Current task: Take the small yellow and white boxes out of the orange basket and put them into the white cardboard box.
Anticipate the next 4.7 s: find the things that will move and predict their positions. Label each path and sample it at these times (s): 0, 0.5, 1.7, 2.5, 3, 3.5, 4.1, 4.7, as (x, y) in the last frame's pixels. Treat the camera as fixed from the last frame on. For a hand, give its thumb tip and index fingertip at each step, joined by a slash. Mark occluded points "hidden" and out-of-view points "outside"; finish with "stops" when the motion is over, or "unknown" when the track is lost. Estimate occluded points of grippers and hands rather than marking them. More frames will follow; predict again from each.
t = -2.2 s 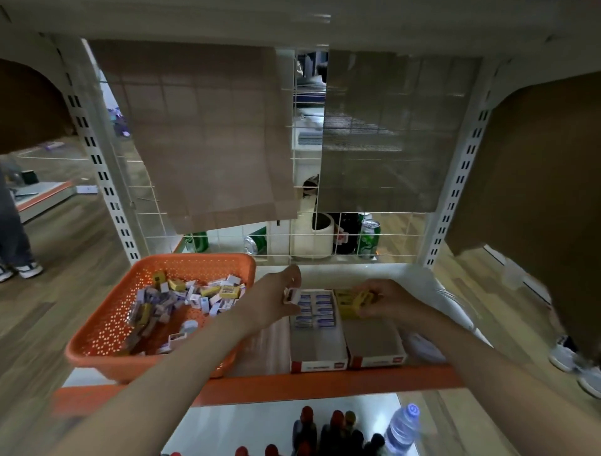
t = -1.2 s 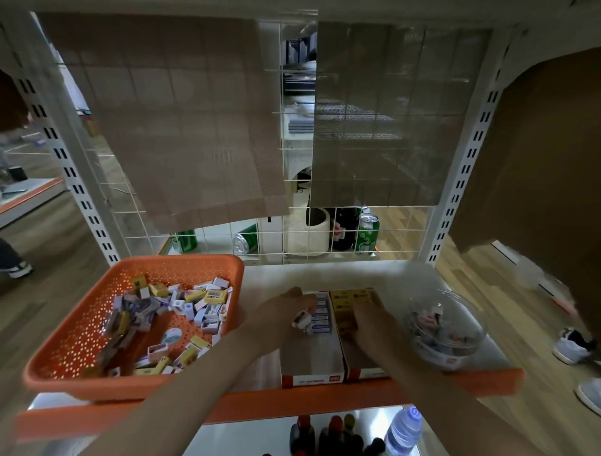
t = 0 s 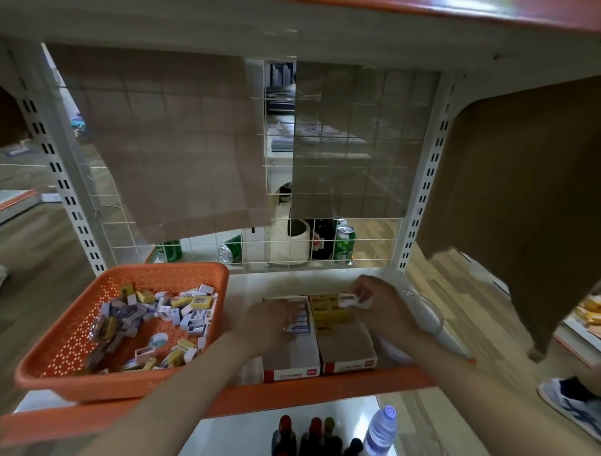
small white box with red mark: (348, 300) (390, 295) hidden hidden hidden hidden hidden hidden
small yellow box: hidden hidden hidden (170, 327) (171, 327) (238, 301) (337, 311) (329, 320)
small white box with red mark: hidden hidden hidden hidden (149, 340) (190, 308) (283, 312) (277, 318)
left hand: (300, 328)/(299, 310) (292, 325)/(289, 319) (140, 334)/(144, 331) (159, 348)/(137, 352) (140, 338)/(140, 338) (185, 312)/(188, 305) (280, 316)/(282, 300) (273, 320)/(276, 308)
right hand: (345, 312)/(351, 301) (381, 292)/(381, 282) (172, 355)/(180, 346) (170, 328)/(161, 321) (165, 331)/(165, 315) (237, 306)/(231, 290) (332, 319)/(329, 308) (324, 318)/(320, 314)

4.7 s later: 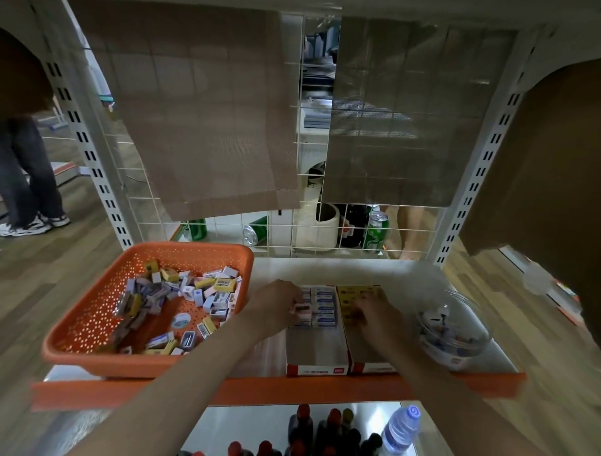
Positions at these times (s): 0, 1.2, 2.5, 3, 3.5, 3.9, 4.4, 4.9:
small white box with red mark: (302, 309) (449, 310) hidden hidden hidden hidden hidden hidden
small white and blue box: hidden hidden hidden hidden (190, 310) (186, 299) (252, 285) (332, 307)
small white and blue box: hidden hidden hidden hidden hidden (168, 319) (199, 297) (279, 305)
left hand: (299, 312)/(302, 299) (312, 317)/(314, 305) (159, 310)/(165, 311) (160, 309)/(168, 314) (160, 332)/(164, 325) (174, 317)/(163, 313) (205, 300)/(208, 287) (281, 311)/(282, 296)
right hand: (352, 313)/(349, 307) (447, 317)/(451, 308) (208, 313)/(200, 307) (210, 318)/(206, 312) (191, 309)/(173, 301) (191, 306)/(181, 296) (251, 292)/(249, 285) (326, 316)/(330, 305)

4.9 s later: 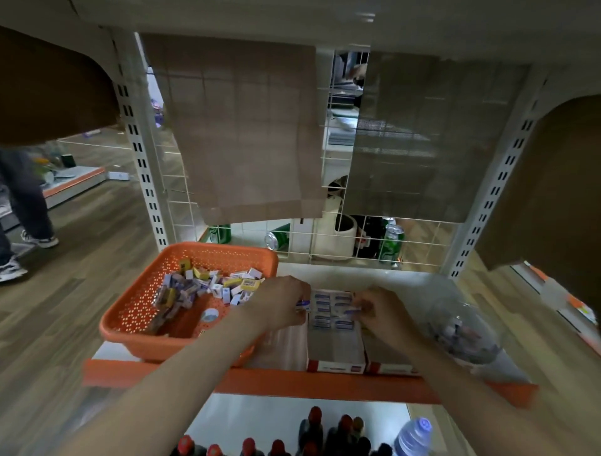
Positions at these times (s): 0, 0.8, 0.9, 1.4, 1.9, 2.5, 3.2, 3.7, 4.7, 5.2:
small white and blue box: (351, 309) (342, 312) (337, 314) (340, 293) (347, 307) (344, 321) hidden hidden hidden hidden
small white and blue box: (303, 304) (311, 310) (312, 310) hidden hidden hidden (313, 326) (316, 328) (321, 333) (321, 333)
small yellow box: hidden hidden hidden hidden hidden hidden hidden hidden (225, 291) (211, 285)
left hand: (305, 308)/(306, 296) (315, 311)/(318, 300) (318, 311)/(319, 299) (317, 310)/(317, 294) (315, 329)/(317, 312) (315, 331)/(318, 314) (316, 322)/(318, 316) (263, 278)/(273, 261) (194, 302)/(203, 301) (194, 310)/(200, 310)
right hand: (346, 317)/(349, 308) (321, 321)/(324, 298) (316, 325)/(317, 302) (334, 297)/(344, 291) (343, 314)/(341, 300) (342, 321)/(338, 309) (321, 328)/(314, 323) (279, 285)/(274, 277) (216, 296)/(214, 283) (208, 291)/(213, 277)

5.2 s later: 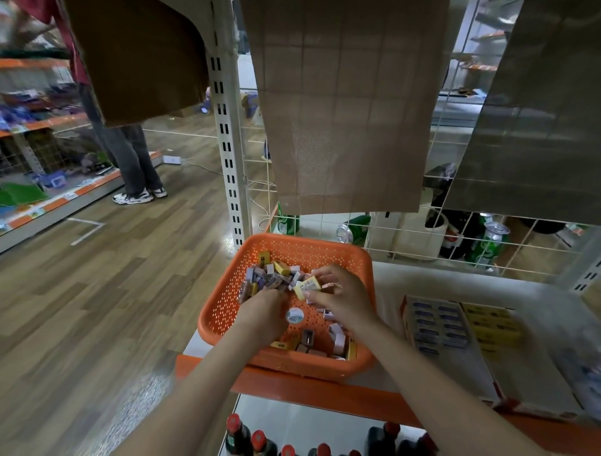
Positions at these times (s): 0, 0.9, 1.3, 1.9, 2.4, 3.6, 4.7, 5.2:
small yellow box: (307, 287) (319, 279) (335, 275) (431, 295) (507, 325) (493, 328) (538, 324) (516, 344)
small yellow box: hidden hidden (298, 300) (360, 303) (418, 305) (462, 324) hidden hidden
left hand: (282, 310)/(287, 310) (297, 344)/(303, 335) (305, 312)/(309, 293) (356, 314)/(365, 300) (413, 320)/(420, 303) (464, 329)/(471, 288) (457, 334)/(466, 302) (472, 337)/(481, 313)
right hand: (304, 292)/(310, 278) (313, 289)/(313, 269) (334, 287)/(328, 268) (430, 305)/(424, 285) (507, 334)/(495, 320) (465, 333)/(461, 315) (518, 339)/(521, 320) (536, 339)/(525, 317)

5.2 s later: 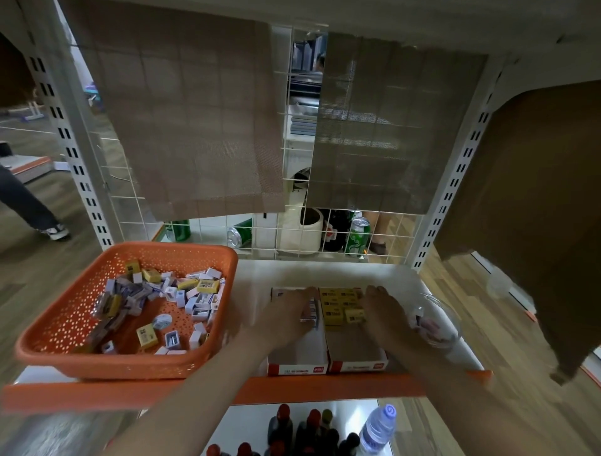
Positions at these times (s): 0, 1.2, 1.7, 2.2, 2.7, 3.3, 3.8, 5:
small yellow box: (146, 336) (146, 336) (146, 336) (146, 336) (146, 336) (143, 331) (168, 306) (358, 315)
left hand: (313, 316)/(322, 294) (332, 336)/(327, 327) (331, 340)/(328, 330) (323, 315)/(315, 314) (154, 292)/(157, 293) (116, 320)/(126, 309) (121, 331)/(133, 312) (302, 309)/(298, 296)
right hand: (367, 309)/(363, 293) (348, 319)/(346, 317) (335, 318)/(336, 312) (341, 313)/(340, 315) (198, 303)/(203, 303) (169, 319)/(165, 328) (167, 308)/(181, 296) (362, 308)/(368, 309)

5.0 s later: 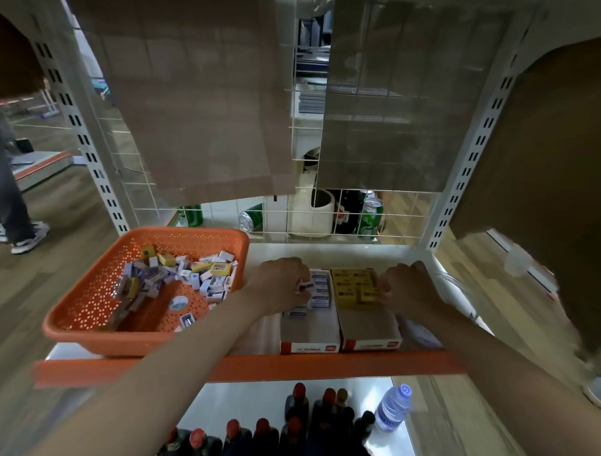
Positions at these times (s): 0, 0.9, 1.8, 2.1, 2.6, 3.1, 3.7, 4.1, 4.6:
small white box with red mark: (305, 286) (309, 297) (370, 287) (460, 296) hidden hidden hidden hidden hidden
small white box with dark label: (187, 321) (187, 321) (187, 321) (187, 321) (187, 321) (187, 321) (187, 321) (184, 313) (180, 304)
left hand: (314, 288)/(310, 276) (319, 299)/(319, 281) (325, 294)/(330, 277) (335, 299)/(341, 284) (288, 277)/(293, 265) (157, 279)/(163, 273) (149, 295)/(161, 293) (174, 313)/(192, 299) (189, 307)/(185, 297)
right hand: (375, 288)/(381, 289) (374, 288)/(373, 289) (374, 299)/(373, 287) (442, 298)/(439, 280) (341, 278)/(335, 273) (202, 288)/(196, 284) (209, 284)/(208, 291) (193, 285)/(192, 274) (203, 280)/(196, 268)

